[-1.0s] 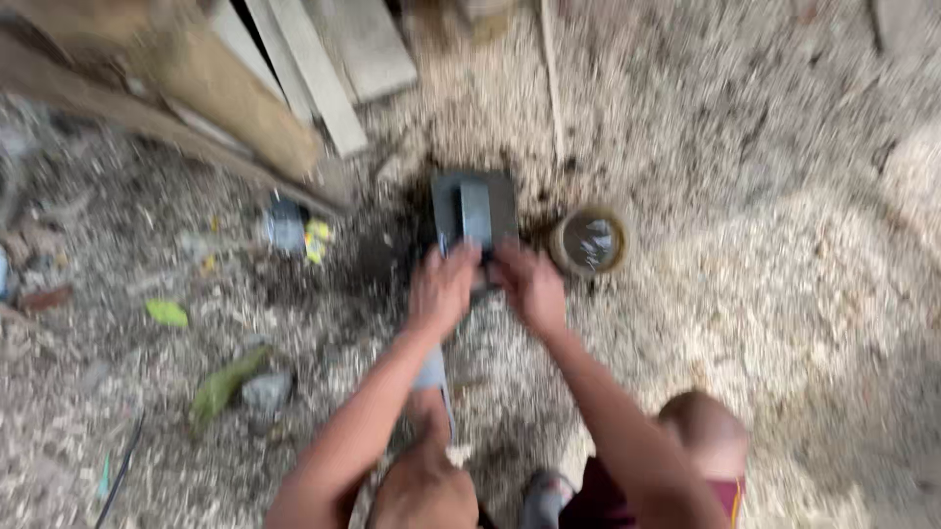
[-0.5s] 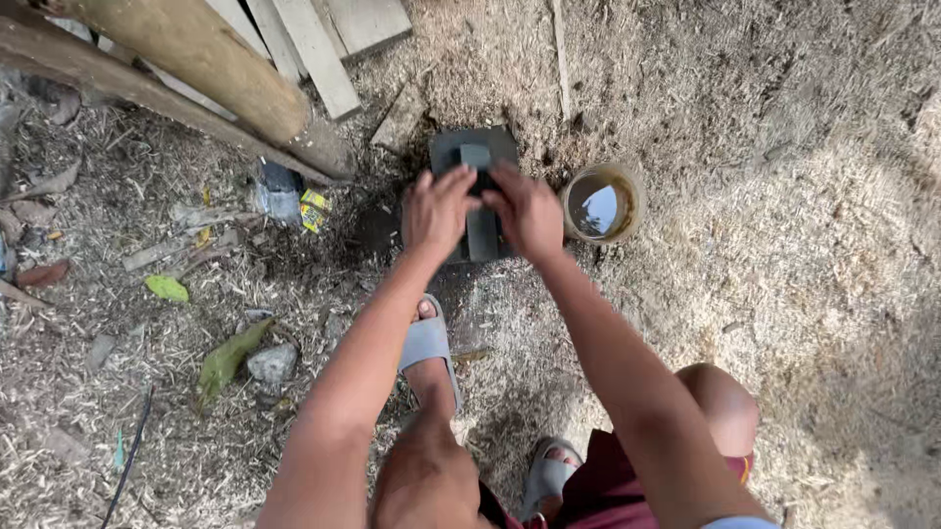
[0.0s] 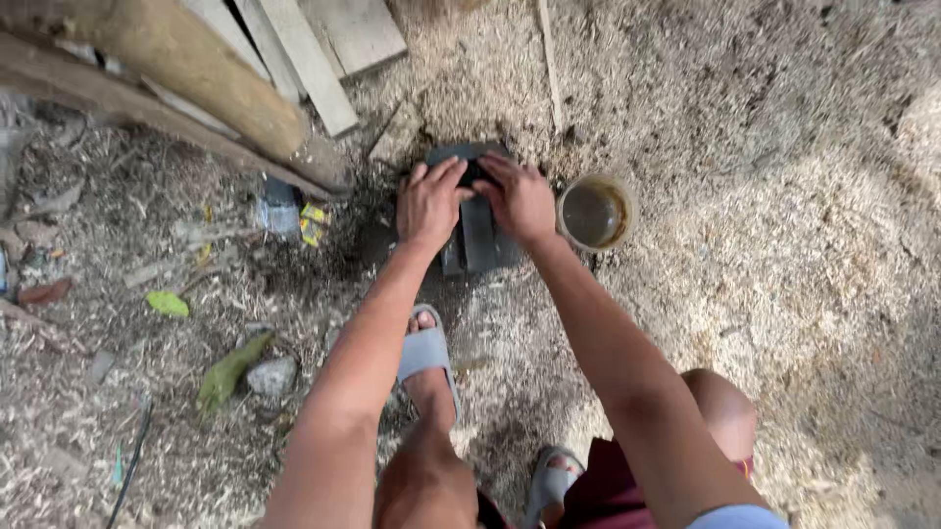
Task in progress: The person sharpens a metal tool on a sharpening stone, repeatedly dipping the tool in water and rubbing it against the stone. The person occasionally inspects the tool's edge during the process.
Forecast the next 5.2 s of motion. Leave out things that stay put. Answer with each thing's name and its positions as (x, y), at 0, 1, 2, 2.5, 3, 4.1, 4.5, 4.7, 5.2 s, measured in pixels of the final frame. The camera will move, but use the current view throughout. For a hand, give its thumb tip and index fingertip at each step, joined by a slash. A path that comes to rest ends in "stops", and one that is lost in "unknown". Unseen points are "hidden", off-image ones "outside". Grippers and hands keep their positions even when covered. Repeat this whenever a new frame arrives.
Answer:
small dark metal blade: (472, 173) (480, 247) (480, 258) (479, 193) (480, 198) (484, 246) (483, 249) (466, 180) (468, 218)
left hand: (464, 221)/(459, 195) (465, 258)/(469, 229) (468, 258)/(470, 233) (469, 219)/(470, 194) (468, 232)/(470, 210) (468, 245)/(473, 213) (464, 247)/(463, 215) (459, 224)/(458, 193) (463, 236)/(459, 206)
right hand: (481, 213)/(487, 188) (486, 254)/(490, 228) (485, 255)/(491, 232) (491, 217)/(492, 195) (490, 234)/(496, 211) (500, 239)/(494, 212) (487, 232)/(482, 206) (490, 212)/(484, 192) (485, 228)/(482, 204)

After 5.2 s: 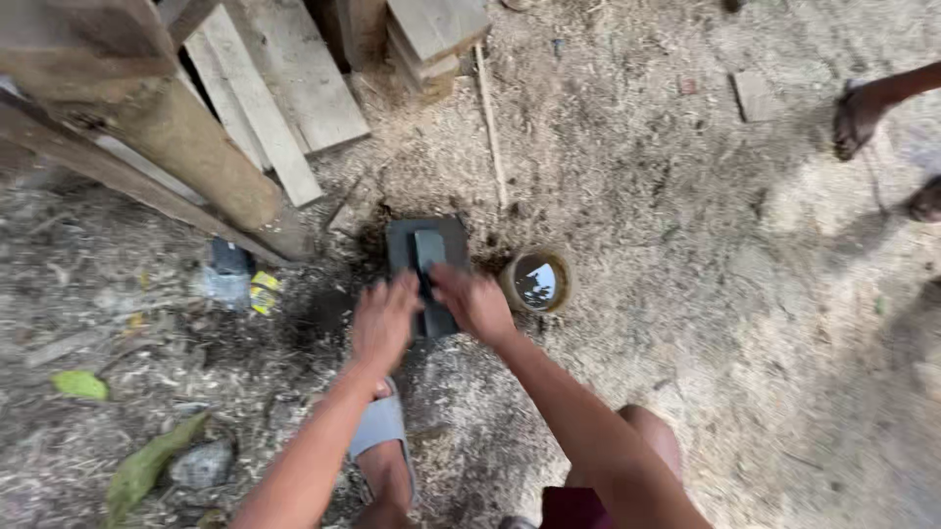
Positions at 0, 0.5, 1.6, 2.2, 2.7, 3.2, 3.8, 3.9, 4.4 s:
small dark metal blade: (425, 288) (436, 339) (434, 246) (446, 332) (448, 318) (448, 263) (430, 295) (435, 329) (426, 316)
left hand: (419, 305)/(415, 276) (421, 335)/(418, 303) (427, 294)/(424, 267) (418, 315)/(433, 288) (432, 318)/(436, 292) (434, 290)/(438, 263) (420, 307)/(423, 284) (420, 331)/(424, 306) (410, 329)/(416, 302)
right hand: (443, 297)/(440, 275) (446, 319)/(439, 302) (452, 290)/(451, 271) (451, 309)/(453, 288) (457, 310)/(457, 288) (453, 283)/(460, 261) (443, 308)/(446, 291) (444, 327)/(447, 307) (436, 323)/(439, 303)

